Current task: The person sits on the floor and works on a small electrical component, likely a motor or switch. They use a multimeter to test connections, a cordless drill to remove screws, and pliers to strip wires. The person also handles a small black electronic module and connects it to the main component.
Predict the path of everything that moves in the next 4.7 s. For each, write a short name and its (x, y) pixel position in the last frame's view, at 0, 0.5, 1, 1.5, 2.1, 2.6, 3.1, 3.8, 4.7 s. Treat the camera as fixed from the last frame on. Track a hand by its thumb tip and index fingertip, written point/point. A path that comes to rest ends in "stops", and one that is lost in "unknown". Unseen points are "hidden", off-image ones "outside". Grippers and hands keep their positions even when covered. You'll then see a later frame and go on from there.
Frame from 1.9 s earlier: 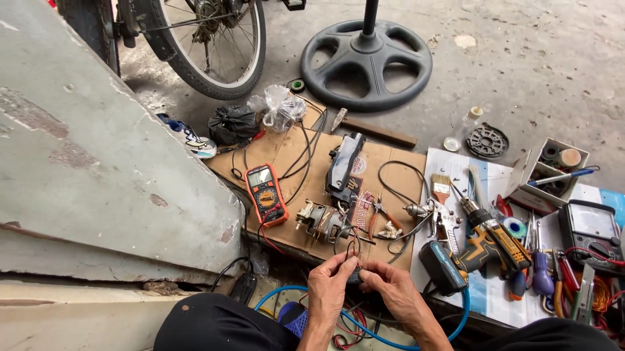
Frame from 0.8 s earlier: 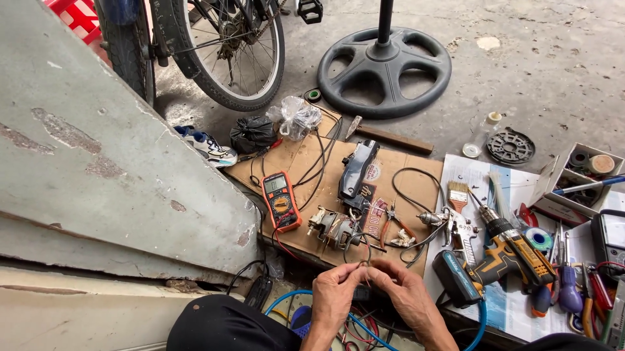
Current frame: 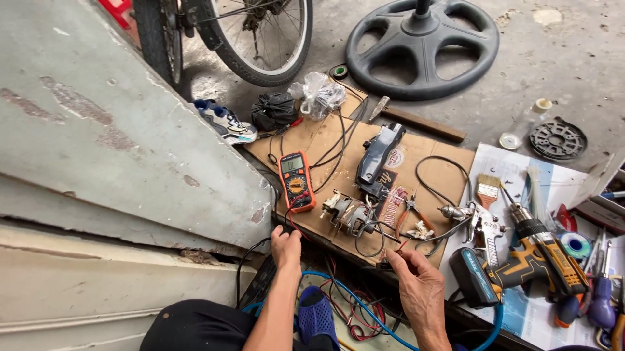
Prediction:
small black capacitor with wires: (386, 265) (374, 267) (371, 276) (363, 274) (363, 268) (370, 276) (377, 298) (355, 331) (362, 334)
red and black multimeter test leads: (363, 316) (363, 316) (363, 316) (363, 316) (363, 316) (360, 312) (364, 312) (334, 255) (329, 270)
left hand: (296, 235)/(280, 227) (295, 199)/(294, 201) (301, 183)/(298, 194) (303, 186)/(298, 190) (284, 188)/(288, 198) (299, 236)/(309, 245) (309, 237)/(307, 239) (309, 218)/(315, 212) (309, 249)/(326, 243)
right hand: (389, 253)/(387, 264) (379, 259)/(377, 270) (375, 267)/(374, 272) (368, 265)/(367, 269) (367, 258)/(368, 270) (377, 267)/(376, 277) (379, 273)/(372, 289) (321, 298)/(327, 311) (335, 274)/(337, 292)

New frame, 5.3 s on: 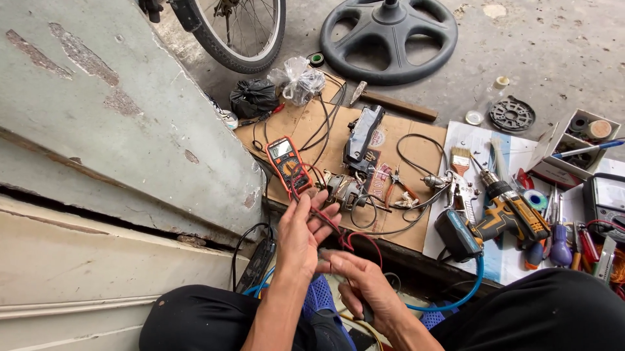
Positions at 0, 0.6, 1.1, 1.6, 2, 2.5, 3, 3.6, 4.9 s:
small black capacitor with wires: (366, 312) (387, 281) (418, 281) hidden hidden hidden (488, 195) (473, 180) hidden
red and black multimeter test leads: (337, 230) (342, 245) (330, 268) (335, 263) (345, 265) (335, 218) (332, 256) (446, 202) (373, 187)
left hand: (305, 196)/(315, 191) (295, 212)/(303, 206) (281, 199)/(293, 194) (308, 212)/(321, 209) (328, 214)/(339, 211) (290, 150)/(305, 140) (276, 227)/(286, 219) (342, 214)/(322, 203) (339, 157)/(334, 158)
right hand: (331, 257)/(316, 256) (363, 241)/(356, 252) (389, 241)/(388, 267) (374, 322)/(378, 328) (388, 327)/(401, 328) (358, 215)/(311, 239) (491, 117)/(477, 127) (504, 97)/(476, 113) (383, 181)/(373, 201)

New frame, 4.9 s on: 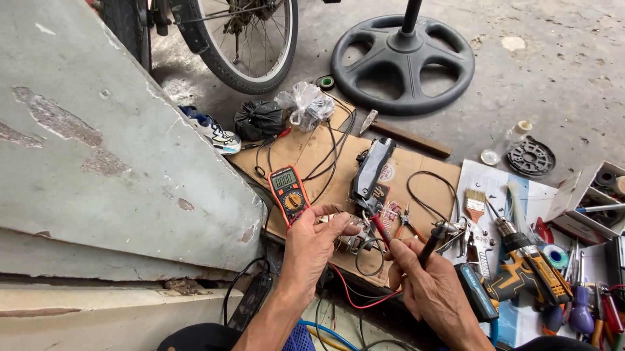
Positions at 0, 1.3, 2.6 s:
red and black multimeter test leads: (383, 244) (370, 252) (364, 289)
left hand: (349, 214)/(342, 210) (344, 222)/(349, 214) (359, 249)/(366, 238)
right hand: (395, 242)/(383, 262) (376, 252)/(377, 277) (360, 255)/(354, 245)

